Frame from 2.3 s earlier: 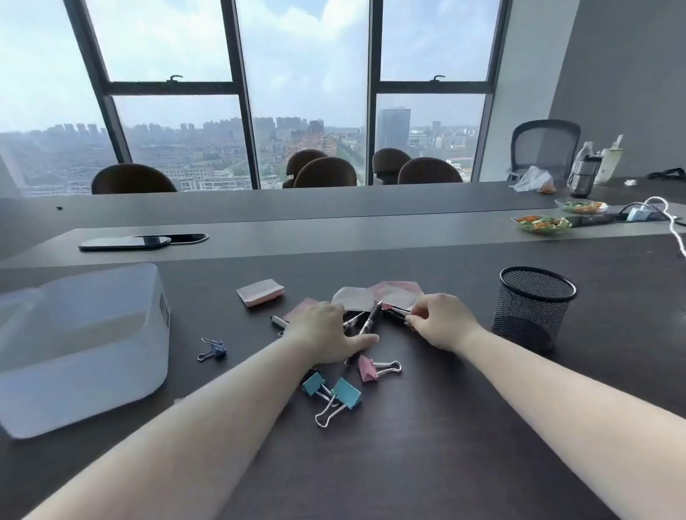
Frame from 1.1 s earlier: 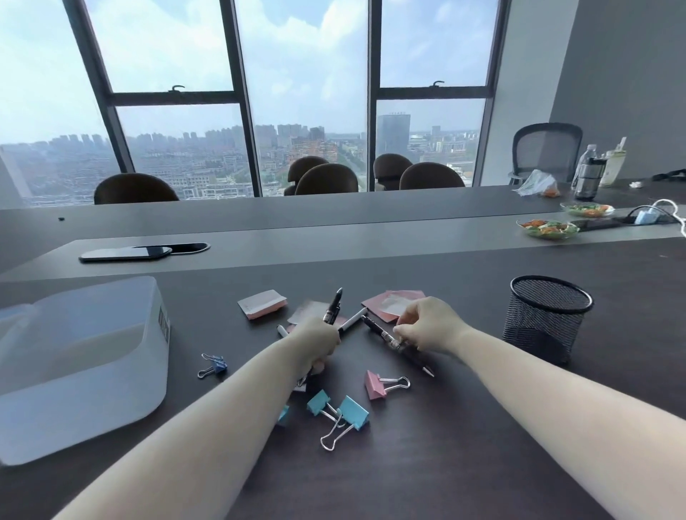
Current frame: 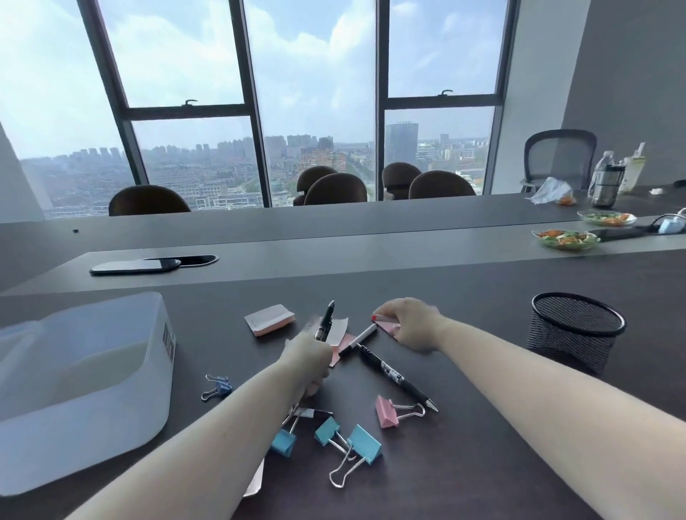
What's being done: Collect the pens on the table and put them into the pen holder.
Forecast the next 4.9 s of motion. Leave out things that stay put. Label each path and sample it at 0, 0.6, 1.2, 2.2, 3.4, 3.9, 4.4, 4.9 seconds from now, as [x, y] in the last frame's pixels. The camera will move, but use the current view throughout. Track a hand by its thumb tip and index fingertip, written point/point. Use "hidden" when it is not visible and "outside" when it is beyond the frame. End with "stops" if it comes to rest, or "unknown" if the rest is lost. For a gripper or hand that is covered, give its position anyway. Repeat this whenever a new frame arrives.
bunch of black pens: [322, 335] [358, 332] [346, 319] [204, 313] [195, 325] [197, 330] [230, 304] [306, 312]
black pen: [394, 376] [409, 379] [374, 369] [183, 355] [170, 367] [175, 371] hidden hidden
bunch of white pens: [384, 321] [402, 333] [400, 326] [299, 336] [252, 371] [259, 388] [327, 321] [363, 335]
left hand: [325, 355]/[330, 359] [383, 353]/[367, 355] [355, 328]/[350, 339] [237, 293]/[224, 322] [227, 302]/[222, 325] [230, 312]/[221, 342] [262, 287]/[244, 320] [327, 311]/[313, 327]
right hand: [386, 323]/[370, 318] [405, 346]/[416, 341] [409, 329]/[409, 344] [289, 352]/[313, 358] [254, 404]/[264, 381] [269, 399]/[278, 385] [305, 316]/[326, 331] [335, 332]/[353, 340]

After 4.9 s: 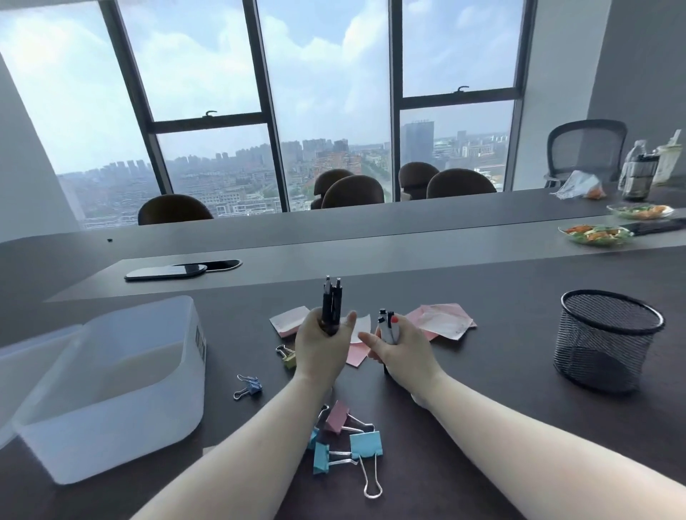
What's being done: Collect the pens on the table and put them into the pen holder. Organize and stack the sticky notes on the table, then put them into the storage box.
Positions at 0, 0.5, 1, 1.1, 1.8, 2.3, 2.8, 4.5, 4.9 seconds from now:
bunch of black pens: [331, 313] [357, 283] [554, 220] [587, 228] [603, 313] [585, 302] stops
bunch of white pens: [388, 336] [423, 298] [622, 237] [637, 247] [623, 309] [605, 319] stops
pink sticky note pad: [290, 321] [290, 321] [290, 321] [290, 321] [290, 321] [290, 321] hidden [310, 319] [312, 314]
pink sticky notes with writing: [441, 321] [441, 321] [441, 321] [441, 321] [441, 321] [441, 321] [441, 321] [400, 315] [403, 310]
left hand: [351, 312]/[338, 328] [378, 274]/[360, 304] [565, 209]/[557, 245] [601, 211]/[597, 246] [598, 247]/[558, 257] [434, 262]/[441, 271] [310, 310]/[315, 318] [316, 324]/[284, 320] [303, 319]/[292, 317]
right hand: [359, 333]/[378, 340] [390, 281]/[409, 305] [567, 220]/[584, 241] [584, 236]/[604, 251] [593, 254]/[590, 256] [541, 232]/[536, 236] [416, 288]/[422, 289] [399, 324]/[397, 301] [405, 311]/[405, 301]

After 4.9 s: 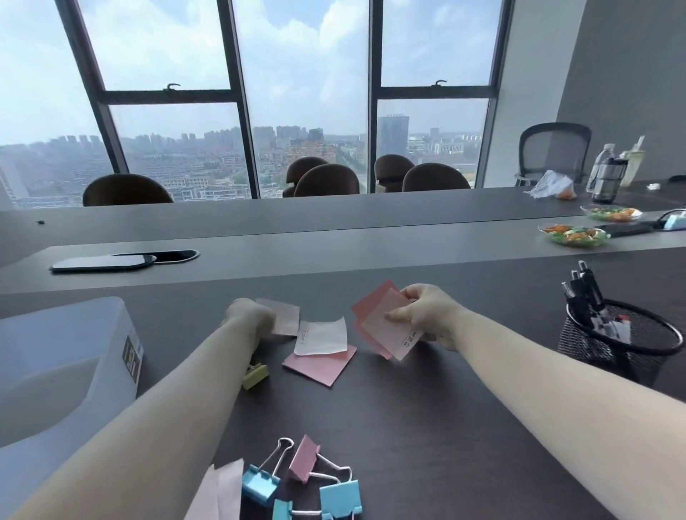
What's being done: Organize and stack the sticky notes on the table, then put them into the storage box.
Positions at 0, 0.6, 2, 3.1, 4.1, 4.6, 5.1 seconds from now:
pink sticky note pad: [278, 317] [298, 303] [318, 333] [326, 345] [163, 423] [123, 514] outside
pink sticky notes with writing: [387, 321] [392, 320] [385, 343] [372, 338] [289, 423] outside outside
pink sticky notes: [320, 350] [320, 350] [320, 350] [336, 377] [164, 514] outside outside
pale pink sticky notes with writing: [218, 493] [218, 493] [218, 493] [218, 493] [218, 493] [218, 493] outside
left hand: [267, 324]/[254, 320] [275, 305]/[279, 299] [296, 319]/[298, 328] [325, 349]/[313, 342] [166, 430]/[159, 423] [118, 507]/outside outside/[159, 497]
right hand: [386, 318]/[386, 305] [395, 301]/[394, 302] [390, 340]/[386, 330] [372, 331]/[370, 326] [299, 391]/[298, 397] [242, 478]/[235, 510] [230, 489]/[220, 507]

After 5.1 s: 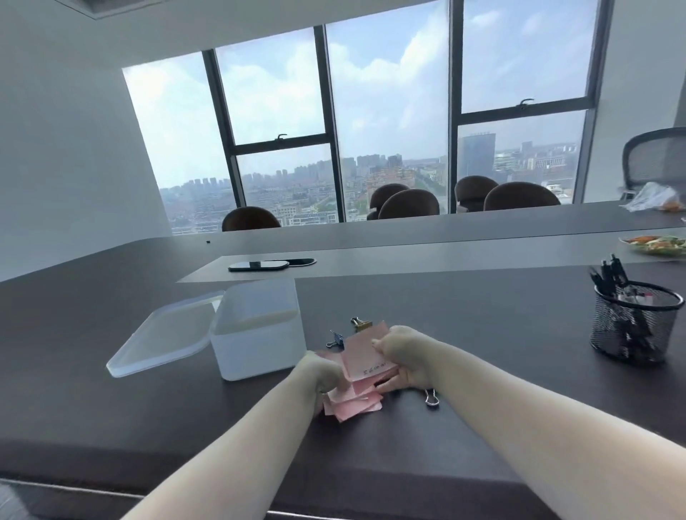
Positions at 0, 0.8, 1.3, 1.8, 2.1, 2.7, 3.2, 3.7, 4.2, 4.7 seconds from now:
pink sticky note pad: [345, 378] [434, 300] [449, 317] [447, 316] [443, 317] [414, 282] [261, 301] [258, 313] [264, 315] [260, 321]
pink sticky notes with writing: [367, 355] [434, 300] [449, 317] [447, 316] [443, 317] [414, 282] [261, 301] [258, 313] [264, 315] [260, 321]
left hand: [338, 374]/[330, 367] [410, 292]/[420, 283] [427, 288]/[431, 294] [437, 289]/[438, 300] [422, 332]/[436, 316] [398, 288]/[407, 284] [239, 305]/[244, 299] [243, 305]/[234, 293] [248, 306]/[245, 299] [251, 299]/[252, 299]
right hand: [371, 355]/[370, 355] [441, 306]/[438, 290] [448, 323]/[449, 301] [457, 326]/[446, 307] [463, 329]/[446, 313] [454, 303]/[459, 291] [406, 305]/[405, 292] [385, 311]/[381, 303] [381, 310]/[378, 306] [391, 316]/[388, 316]

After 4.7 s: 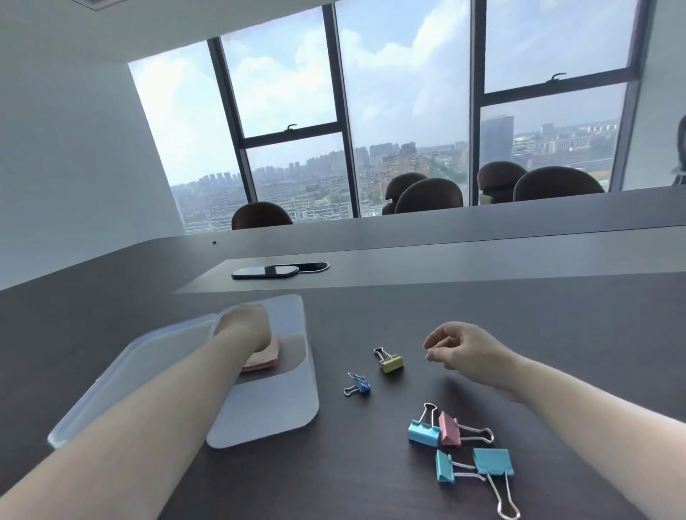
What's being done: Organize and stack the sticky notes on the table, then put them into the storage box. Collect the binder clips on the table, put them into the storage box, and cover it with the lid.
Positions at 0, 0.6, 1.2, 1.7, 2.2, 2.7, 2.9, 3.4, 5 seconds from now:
pink binder clip: [450, 429] [450, 429] [450, 429] [450, 429] [450, 429] [450, 429] [450, 429] [433, 418] hidden
large teal binder clip: [493, 462] [493, 462] [485, 418] hidden hidden hidden hidden hidden hidden
small teal binder clip: [445, 467] [445, 467] [445, 467] [445, 467] [476, 424] [464, 420] [460, 418] [448, 414] hidden
left hand: [248, 328]/[250, 325] [340, 327]/[335, 321] [385, 391]/[389, 375] [371, 380]/[367, 364] [387, 385]/[384, 387] [404, 413]/[402, 398] [377, 356]/[380, 356] [405, 354]/[392, 346] [245, 350]/[245, 344]
right hand: [430, 355]/[425, 353] [463, 468]/[442, 403] [482, 423]/[450, 399] [455, 402]/[453, 395] [464, 421]/[447, 392] [464, 397]/[442, 382] [442, 387]/[421, 384] [426, 428]/[433, 421] [268, 339]/[254, 337]

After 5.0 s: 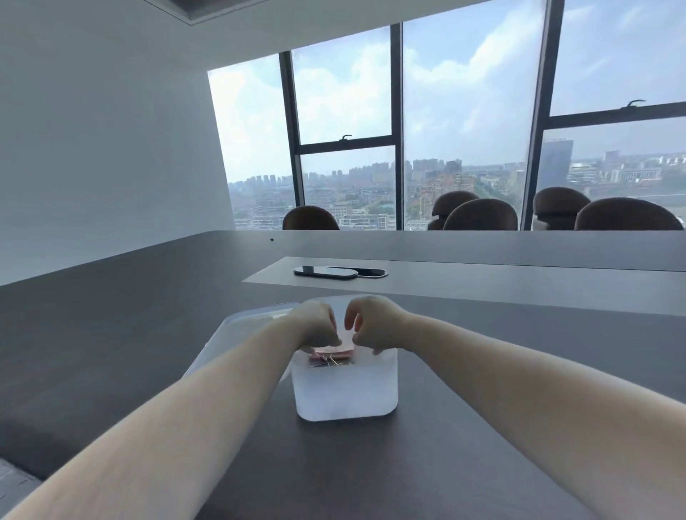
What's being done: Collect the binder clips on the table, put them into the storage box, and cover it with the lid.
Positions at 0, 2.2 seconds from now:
translucent plastic lid: [230, 335] [347, 327]
left hand: [335, 337]/[332, 332] [398, 322]/[397, 309]
right hand: [361, 330]/[345, 327] [448, 340]/[440, 339]

